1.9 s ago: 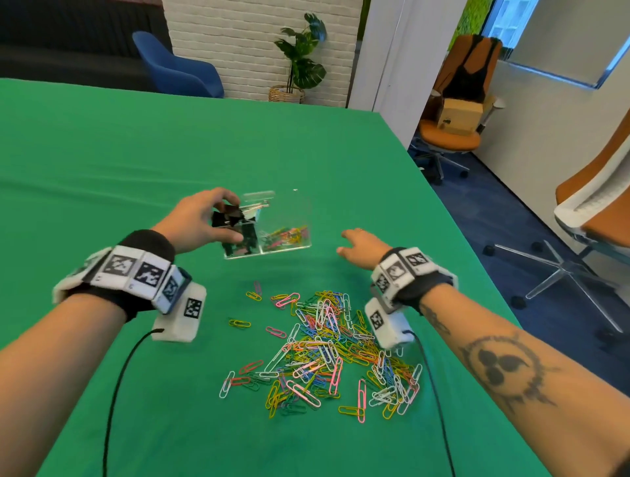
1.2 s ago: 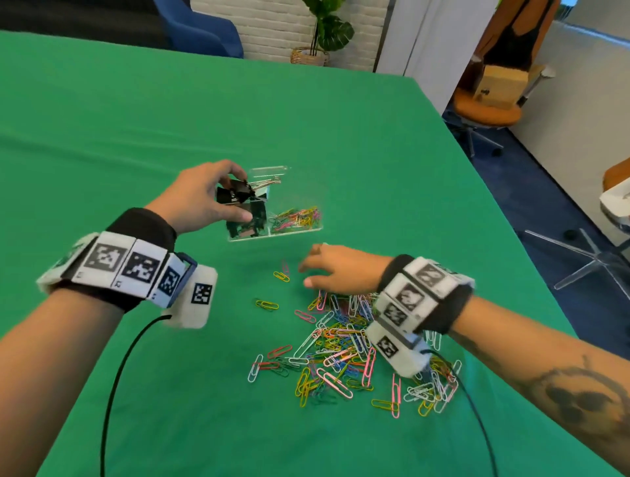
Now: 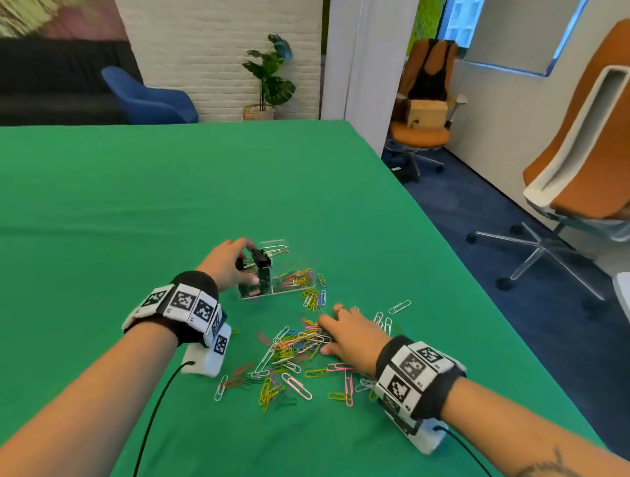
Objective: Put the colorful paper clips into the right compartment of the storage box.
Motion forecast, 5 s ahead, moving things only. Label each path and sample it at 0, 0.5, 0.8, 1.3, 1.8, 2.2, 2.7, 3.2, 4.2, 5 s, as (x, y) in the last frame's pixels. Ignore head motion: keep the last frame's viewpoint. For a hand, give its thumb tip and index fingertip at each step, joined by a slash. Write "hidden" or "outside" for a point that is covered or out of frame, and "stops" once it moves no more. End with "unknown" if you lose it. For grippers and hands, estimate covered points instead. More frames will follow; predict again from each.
pile of colorful paper clips: (310, 352) (314, 362) (319, 362) stops
black binder clip: (261, 258) (261, 262) (262, 261) (275, 259) (279, 260) (264, 240) (245, 252) (247, 258) hidden hidden
left hand: (257, 281)/(254, 250) (254, 285)/(255, 252) (252, 286)/(254, 251) (253, 286)/(254, 253) (254, 285)/(255, 253) (255, 285)/(254, 250) (257, 260)/(254, 253) (256, 257)/(254, 257) (272, 262)/(265, 254) (279, 262)/(272, 252)
right hand: (319, 348)/(320, 322) (331, 307)/(333, 298) (312, 250)/(313, 241) (301, 261)/(293, 237) (275, 257)/(289, 254) (264, 246)/(276, 249) (264, 250)/(249, 250) (285, 255)/(265, 242) (269, 263)/(283, 255) (301, 254)/(300, 248)

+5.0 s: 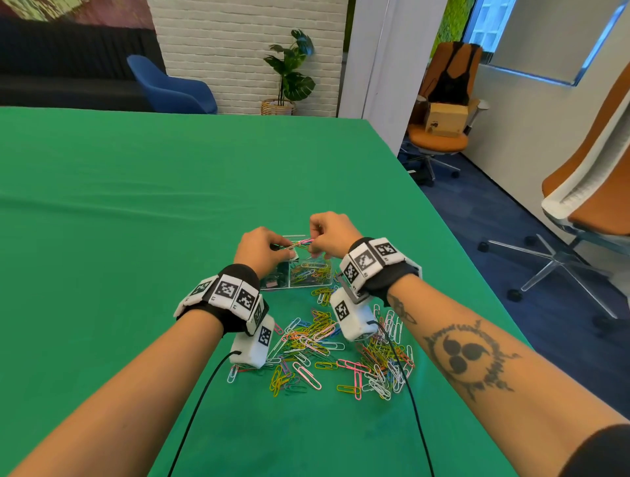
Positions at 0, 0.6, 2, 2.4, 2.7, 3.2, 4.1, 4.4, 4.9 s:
clear plastic storage box: (298, 270) (298, 270) (298, 270) (298, 270) (298, 270) (296, 271) (279, 267) (285, 268) (285, 269)
pile of colorful paper clips: (335, 351) (335, 351) (335, 351) (335, 351) (335, 351) (320, 348) (318, 351) (323, 348) (325, 349)
black binder clip: hidden hidden (264, 247) (265, 250) (266, 251) (266, 251) (249, 250) hidden hidden
left hand: (295, 253)/(289, 244) (296, 251)/(288, 245) (284, 259)/(279, 244) (288, 262)/(273, 237) (287, 252)/(272, 228) (275, 285)/(259, 223) (259, 280)/(256, 237) (290, 265)/(272, 235) (279, 247)/(264, 239)
right hand: (317, 247)/(317, 240) (304, 240)/(319, 236) (288, 259)/(288, 255) (301, 259)/(298, 248) (325, 243)/(318, 237) (275, 390)/(250, 339) (326, 310)/(328, 293) (325, 305)/(320, 280) (349, 286)/(357, 262)

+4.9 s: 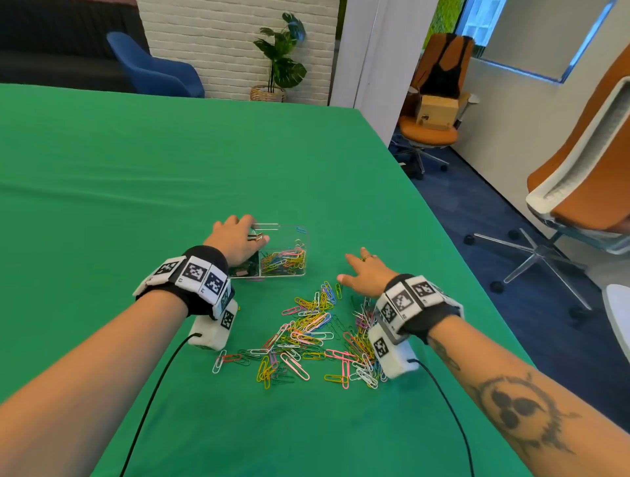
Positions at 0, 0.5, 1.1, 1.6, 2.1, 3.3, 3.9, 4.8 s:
pile of colorful paper clips: (313, 339) (294, 346) (299, 345) (330, 346) (330, 346) (330, 346) (325, 343) (318, 338)
left hand: (267, 236)/(252, 227) (265, 240)/(252, 230) (264, 239)/(255, 229) (265, 240)/(255, 229) (259, 243)/(247, 232) (242, 244)/(236, 235) (270, 244)/(259, 236) (271, 245)/(259, 237)
right hand: (338, 276)/(346, 252) (284, 343)/(289, 288) (330, 316)/(312, 305) (297, 232)/(287, 226) (328, 210)/(315, 204) (294, 254)/(275, 244) (344, 339)/(341, 303) (346, 352)/(346, 319)

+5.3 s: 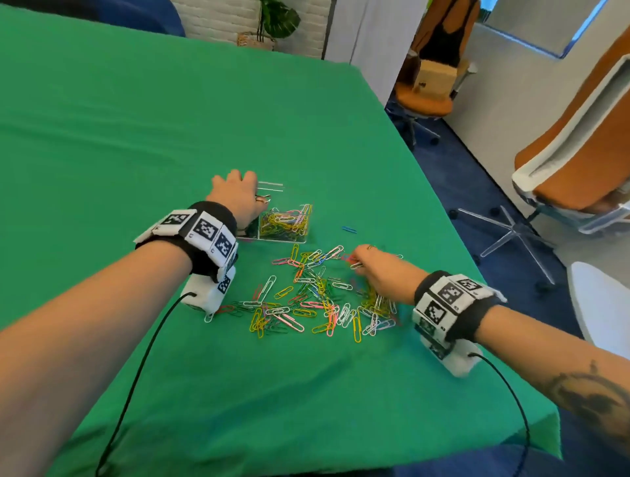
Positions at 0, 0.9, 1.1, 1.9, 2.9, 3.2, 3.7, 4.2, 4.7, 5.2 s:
pile of colorful paper clips: (320, 298) (315, 302) (315, 302) (308, 307) (319, 287) (342, 292) (345, 305) (337, 310) (328, 318) (328, 314)
right hand: (358, 268)/(355, 263) (289, 204)/(294, 189) (305, 190)/(299, 190) (305, 287)/(301, 260) (266, 343)/(250, 309) (200, 358)/(188, 316) (359, 262)/(359, 236) (334, 276)/(335, 261) (313, 306)/(302, 270) (329, 315)/(323, 276)

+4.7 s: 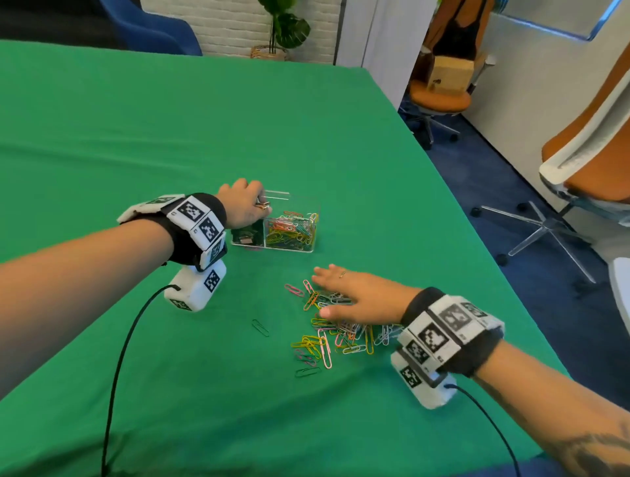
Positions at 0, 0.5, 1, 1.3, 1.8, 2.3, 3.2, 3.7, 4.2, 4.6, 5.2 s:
pile of colorful paper clips: (337, 325) (335, 321) (331, 321) (328, 325) (345, 324) (345, 324) (345, 324) (345, 324) (345, 324) (321, 330) (326, 331)
left hand: (272, 206)/(261, 198) (271, 206)/(260, 198) (272, 207)/(261, 199) (289, 216)/(279, 208) (290, 216)/(281, 207) (288, 217)/(280, 206) (289, 218)/(279, 207) stops
right hand: (322, 313)/(311, 276) (337, 321)/(331, 281) (338, 347)/(322, 294) (334, 325)/(339, 304) (346, 258)/(352, 256) (310, 224)/(314, 212) (330, 198)/(325, 188) (336, 253)/(334, 229) (321, 208)/(325, 200) (293, 307)/(285, 275) (293, 329)/(306, 295)

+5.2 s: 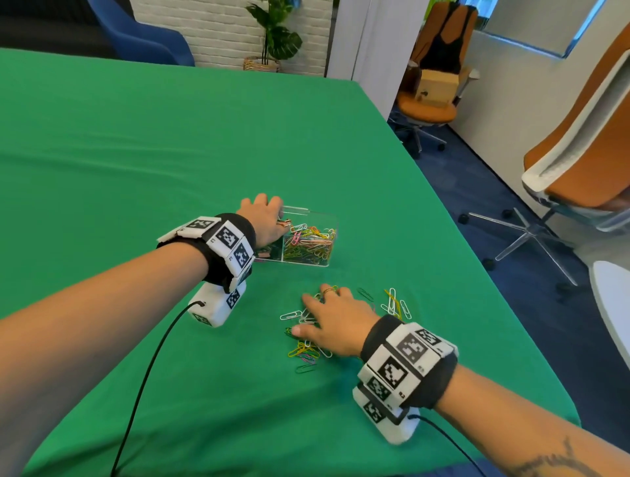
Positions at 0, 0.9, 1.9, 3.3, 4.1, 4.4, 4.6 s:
pile of colorful paper clips: (325, 330) (352, 334) (330, 325) (346, 339) (340, 350) (336, 348) (350, 344)
right hand: (292, 330)/(304, 298) (353, 343)/(348, 285) (319, 333)/(340, 309) (326, 214)/(321, 213) (299, 350)/(278, 312) (333, 360)/(314, 321) (378, 310)/(390, 280)

